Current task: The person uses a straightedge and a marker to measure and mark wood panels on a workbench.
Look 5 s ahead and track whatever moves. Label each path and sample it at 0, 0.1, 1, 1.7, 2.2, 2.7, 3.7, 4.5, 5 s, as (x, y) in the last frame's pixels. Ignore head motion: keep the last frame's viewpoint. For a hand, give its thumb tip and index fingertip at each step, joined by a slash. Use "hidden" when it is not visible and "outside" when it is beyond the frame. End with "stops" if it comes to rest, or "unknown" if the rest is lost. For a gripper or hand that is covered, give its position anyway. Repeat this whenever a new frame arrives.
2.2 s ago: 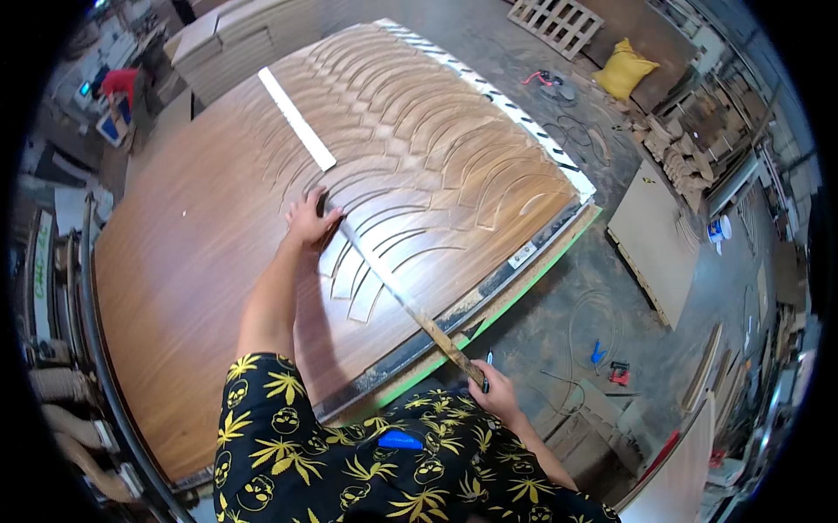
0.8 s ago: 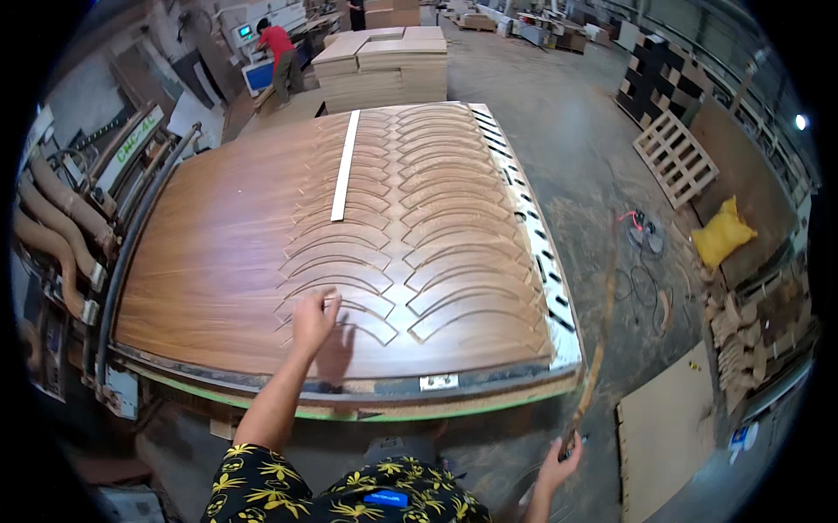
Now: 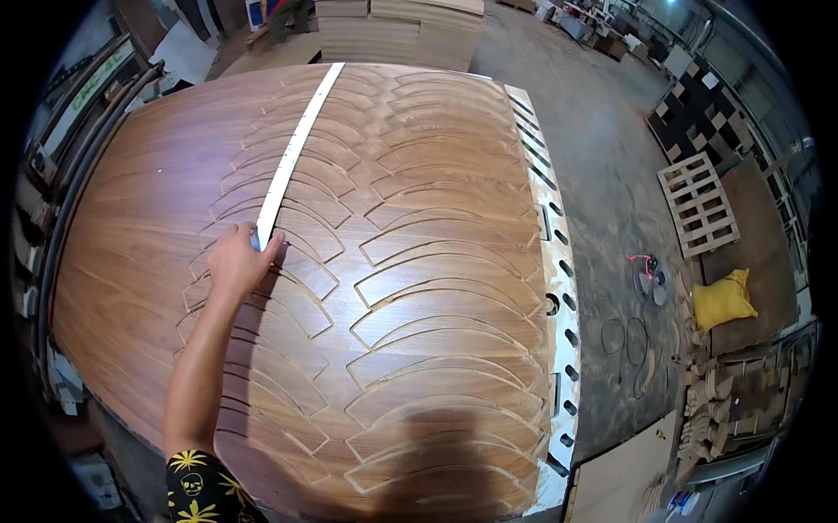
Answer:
white T-square: (293, 149) (295, 150) (309, 139) (471, 134) (484, 156) (482, 163) (482, 157) (484, 180) (484, 180)
left hand: (280, 238)/(252, 229) (284, 237)/(254, 233) (295, 227)/(272, 219) (460, 242)/(428, 230) (503, 248)/(469, 237) (499, 258)/(463, 223) (501, 250)/(459, 217) (416, 235)/(408, 223) (394, 283)/(394, 273)

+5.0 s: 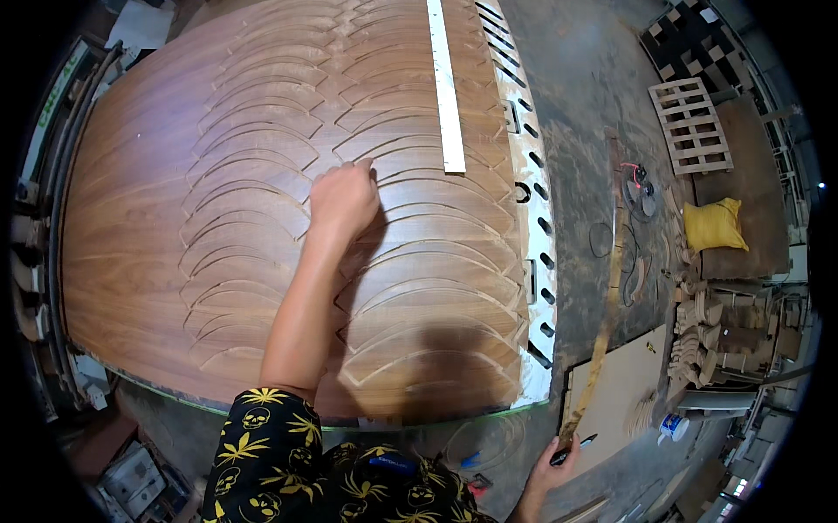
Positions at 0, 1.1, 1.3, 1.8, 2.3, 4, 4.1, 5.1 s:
long tarnished metal ruler: (611, 294) (455, 332) (454, 336) (455, 330) (459, 328) (445, 326) (445, 326) (444, 313)
black marker pen: (580, 445) (499, 447) (494, 446) (491, 447) (489, 461) (478, 451) (478, 451) (479, 438)
left hand: (366, 179)/(367, 170) (372, 289)/(381, 267) (362, 308)/(362, 288) (403, 239)/(403, 215) (420, 214)/(418, 187) (431, 223)/(430, 189) (431, 223)/(430, 189) (430, 220)/(428, 183)
right hand: (556, 442)/(574, 435) (474, 456)/(488, 440) (469, 449)/(487, 433) (462, 455)/(478, 437) (459, 467)/(475, 452) (447, 464)/(462, 445) (447, 464)/(462, 445) (449, 448)/(464, 431)

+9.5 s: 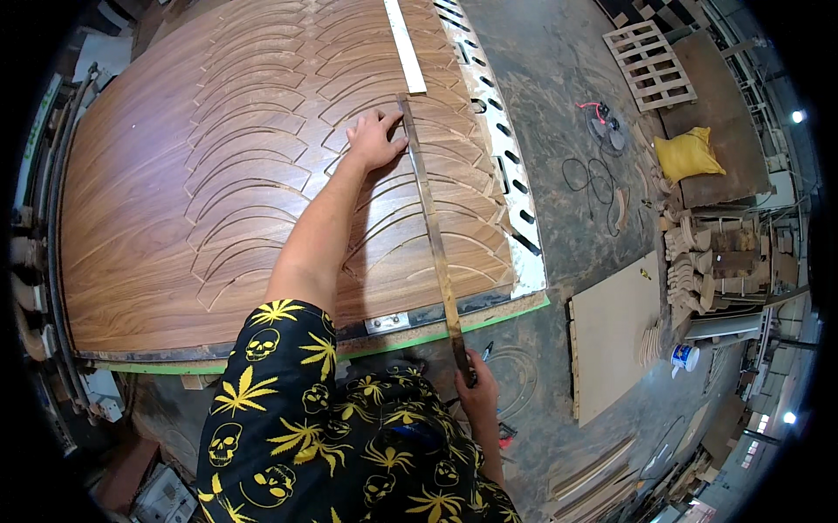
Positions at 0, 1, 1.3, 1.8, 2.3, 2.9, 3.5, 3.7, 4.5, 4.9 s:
long tarnished metal ruler: (435, 230) (429, 230) (430, 232) (432, 238) (431, 237) (431, 236) (431, 236) (429, 236) (431, 238) (465, 236)
black marker pen: (486, 353) (481, 354) (482, 355) (484, 362) (483, 359) (482, 357) (481, 358) (482, 356) (496, 367) (516, 376)
right hand: (461, 372)/(471, 350) (453, 376)/(466, 349) (454, 377)/(467, 350) (458, 384)/(469, 358) (459, 382)/(469, 356) (457, 376)/(466, 354) (456, 377)/(466, 353) (456, 377)/(467, 353) (465, 381)/(480, 360) (487, 384)/(500, 367)

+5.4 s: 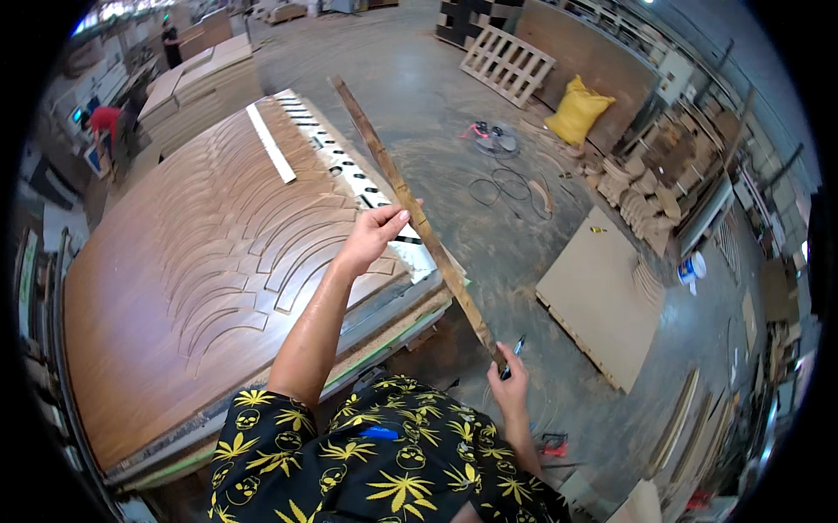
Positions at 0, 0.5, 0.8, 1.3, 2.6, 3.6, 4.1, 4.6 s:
long tarnished metal ruler: (419, 220) (508, 188) (524, 194) (506, 226) (459, 232) (516, 344) (556, 398) (550, 440)
black marker pen: (513, 356) (523, 339) (526, 346) (560, 357) (554, 361) (545, 358) (540, 353) (550, 350)
left hand: (410, 216)/(419, 212) (524, 271)/(520, 261) (536, 280)/(537, 270) (514, 238)/(518, 236) (513, 342)/(516, 338) (509, 354)/(510, 346) (503, 341)/(513, 332) (510, 349)/(508, 344)
right hand: (496, 364)/(502, 345) (509, 353)/(506, 341) (514, 359)/(510, 346) (543, 363)/(546, 349) (522, 368)/(539, 356) (526, 367)/(538, 353) (523, 365)/(530, 358) (529, 354)/(531, 353)

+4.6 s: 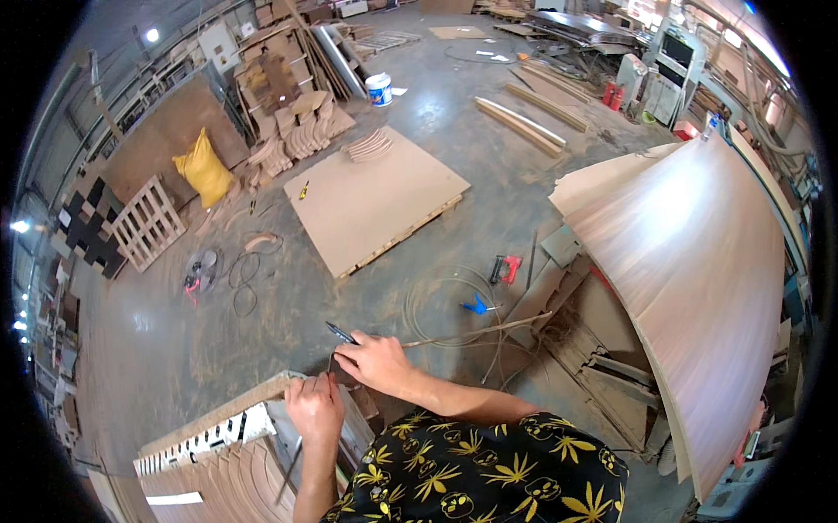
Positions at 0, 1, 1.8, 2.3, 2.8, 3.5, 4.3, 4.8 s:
long tarnished metal ruler: (452, 337) (386, 335) (246, 440) (270, 509) (270, 503) (263, 502) stops
black marker pen: (343, 335) (419, 278) (342, 386) (330, 404) (298, 456) (290, 482) (282, 483) (280, 481)
left hand: (331, 379)/(326, 381) (343, 394)/(334, 384) (250, 440)/(254, 432) (274, 506)/(282, 508) (263, 508)/(245, 516) (255, 499)/(236, 504) (239, 512)/(230, 510) (242, 515)/(230, 508)
right hand: (340, 360)/(343, 355) (398, 295)/(397, 290) (353, 410)/(348, 407) (346, 423)/(323, 415) (315, 467)/(301, 465) (317, 492)/(293, 493) (307, 489)/(284, 494) (302, 487)/(280, 492)

